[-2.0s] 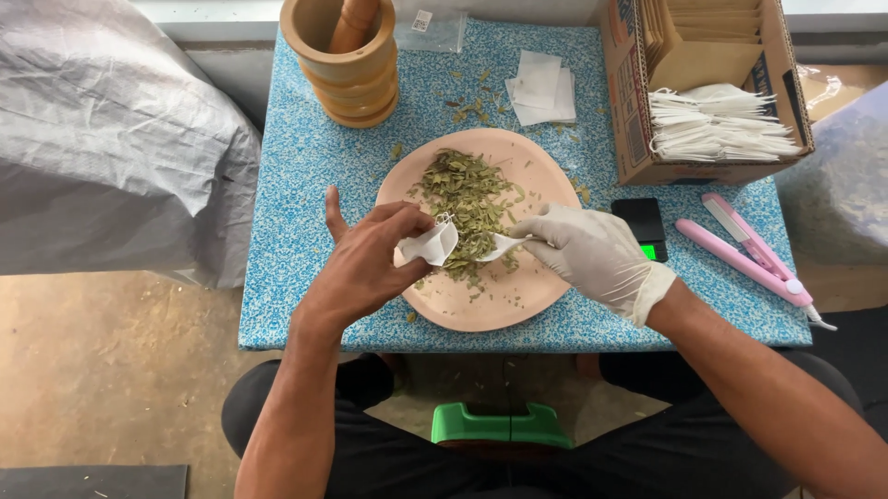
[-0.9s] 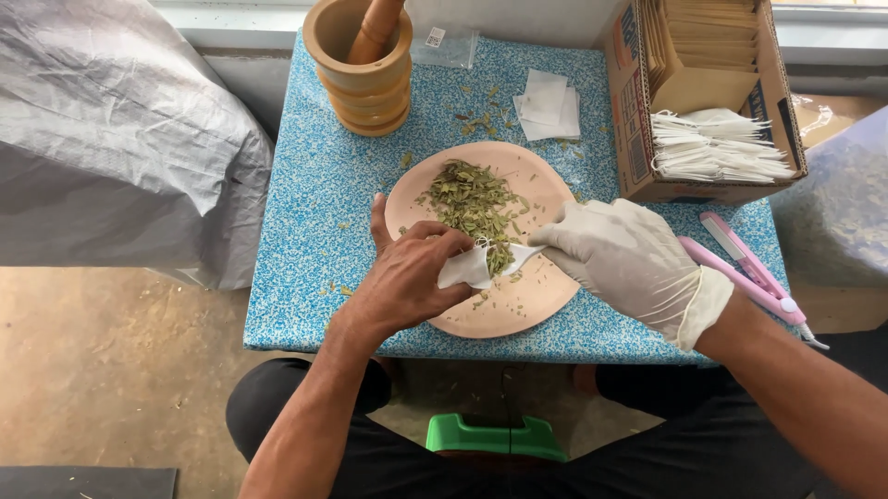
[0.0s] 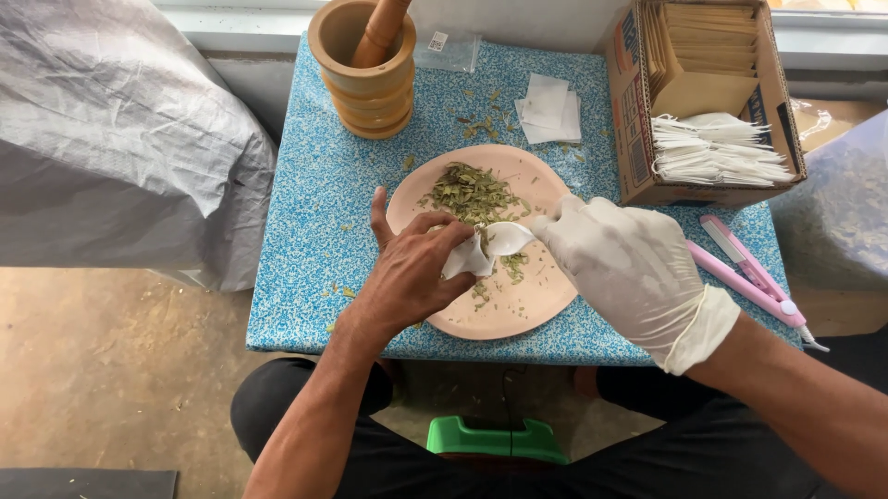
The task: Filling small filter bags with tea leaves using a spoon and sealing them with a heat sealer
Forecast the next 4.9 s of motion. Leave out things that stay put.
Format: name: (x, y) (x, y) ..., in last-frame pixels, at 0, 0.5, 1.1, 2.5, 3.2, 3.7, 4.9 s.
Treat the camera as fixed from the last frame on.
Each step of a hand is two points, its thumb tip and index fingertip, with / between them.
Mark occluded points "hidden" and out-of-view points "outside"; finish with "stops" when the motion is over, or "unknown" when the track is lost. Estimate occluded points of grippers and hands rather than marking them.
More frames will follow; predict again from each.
white plastic spoon: (518, 236) (531, 234) (503, 265) (491, 278) (501, 256) (530, 243) (510, 218)
white drawstring filter bag: (469, 256) (466, 248) (416, 217) (436, 242) (462, 251) (458, 251) (454, 249)
left hand: (473, 277)/(473, 237) (466, 272)/(468, 231) (426, 241)/(418, 201) (439, 265)/(441, 232) (465, 272)/(467, 243) (458, 274)/(464, 237) (469, 269)/(458, 246)
right hand: (556, 220)/(564, 248) (566, 230)/(552, 228) (531, 254)/(518, 259) (516, 273)/(510, 272) (525, 255)/(526, 257) (558, 237)/(546, 238) (561, 204)/(559, 223)

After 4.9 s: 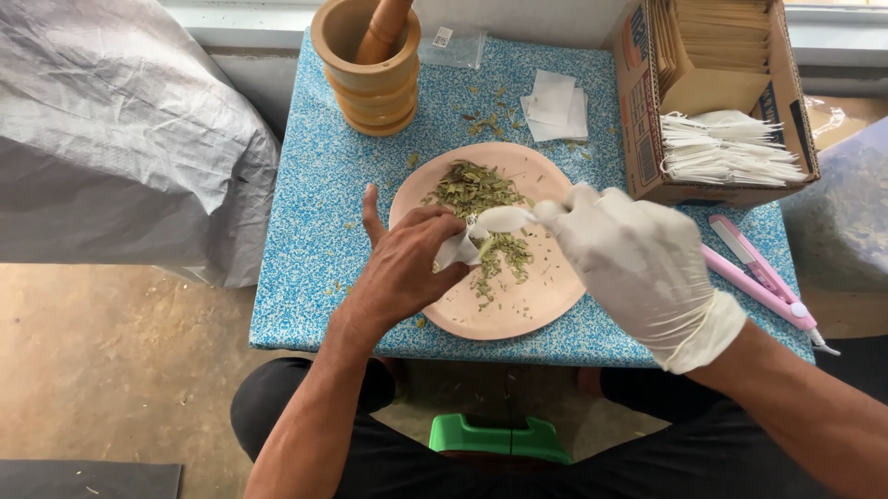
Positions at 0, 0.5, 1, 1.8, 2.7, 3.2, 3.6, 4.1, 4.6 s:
white plastic spoon: (516, 218) (556, 234) (466, 287) (438, 212) (536, 241) (559, 216) (508, 289) (519, 250) (514, 240)
white drawstring filter bag: (459, 248) (441, 208) (427, 195) (410, 200) (473, 235) (461, 229) (431, 215) (430, 228) (440, 245)
left hand: (474, 268)/(463, 245) (470, 234)/(449, 202) (460, 217)/(445, 179) (435, 236)/(419, 191) (477, 260)/(476, 213) (469, 256)/(464, 212) (444, 239)/(434, 189) (437, 252)/(438, 198) (441, 266)/(447, 217)
right hand: (569, 204)/(567, 223) (590, 235)/(580, 232) (491, 289)/(466, 271) (472, 209)/(447, 211) (573, 243)/(552, 228) (598, 226)/(580, 203) (535, 293)/(520, 278) (544, 251)/(540, 242) (540, 240)/(531, 233)

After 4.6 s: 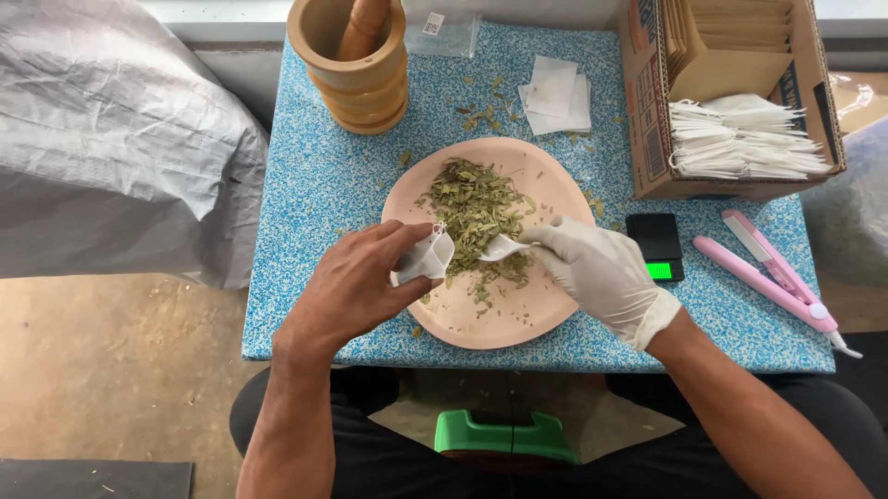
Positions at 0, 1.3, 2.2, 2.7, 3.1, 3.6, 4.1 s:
white plastic spoon: (509, 247) (508, 202) (509, 227) (528, 218) (483, 227) (508, 191) (496, 241)
white drawstring filter bag: (427, 258) (430, 245) (448, 247) (444, 251) (446, 260) (422, 244) (449, 255)
left hand: (429, 281)/(434, 227) (446, 277)/(422, 245) (456, 277)/(447, 241) (458, 279)/(432, 251) (465, 286)/(440, 253) (433, 277)/(422, 235) (451, 286)/(444, 246)
right hand: (536, 246)/(527, 238) (540, 196)/(520, 162) (539, 226)/(525, 219) (568, 219)/(543, 204) (543, 206)/(531, 229) (538, 185)/(532, 187) (522, 227)/(511, 227)

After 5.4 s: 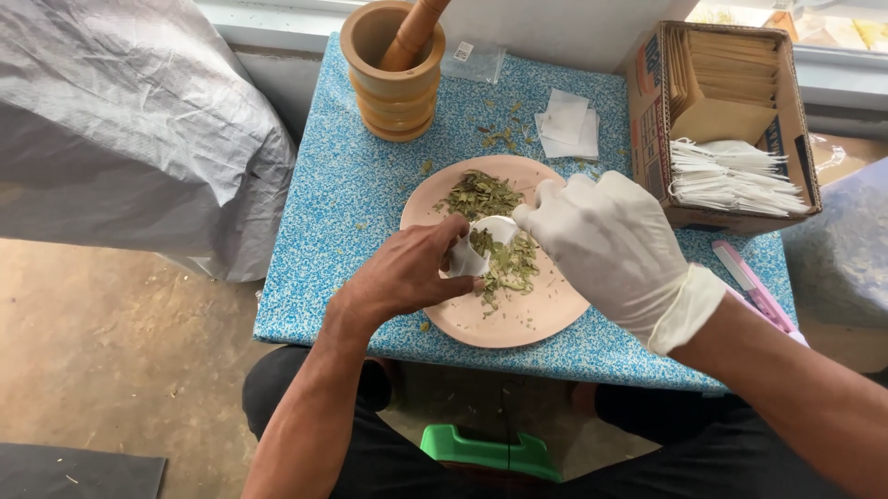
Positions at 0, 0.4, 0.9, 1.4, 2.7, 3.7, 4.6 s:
white plastic spoon: (504, 229) (545, 190) (525, 269) stops
white drawstring filter bag: (466, 256) (467, 246) (499, 223) (520, 243) (501, 196) (530, 228) (654, 260)
left hand: (475, 287)/(465, 243) (456, 252)/(469, 224) (479, 236)/(476, 218) (511, 250)/(503, 239) (485, 208)/(477, 204) (510, 236)/(512, 249) (449, 183)/(442, 138)
right hand: (546, 201)/(550, 221) (584, 201)/(572, 189) (542, 271)/(544, 247) (540, 259)/(537, 249) (709, 293)/(682, 289) (550, 245)/(542, 234) (664, 282)/(675, 257)

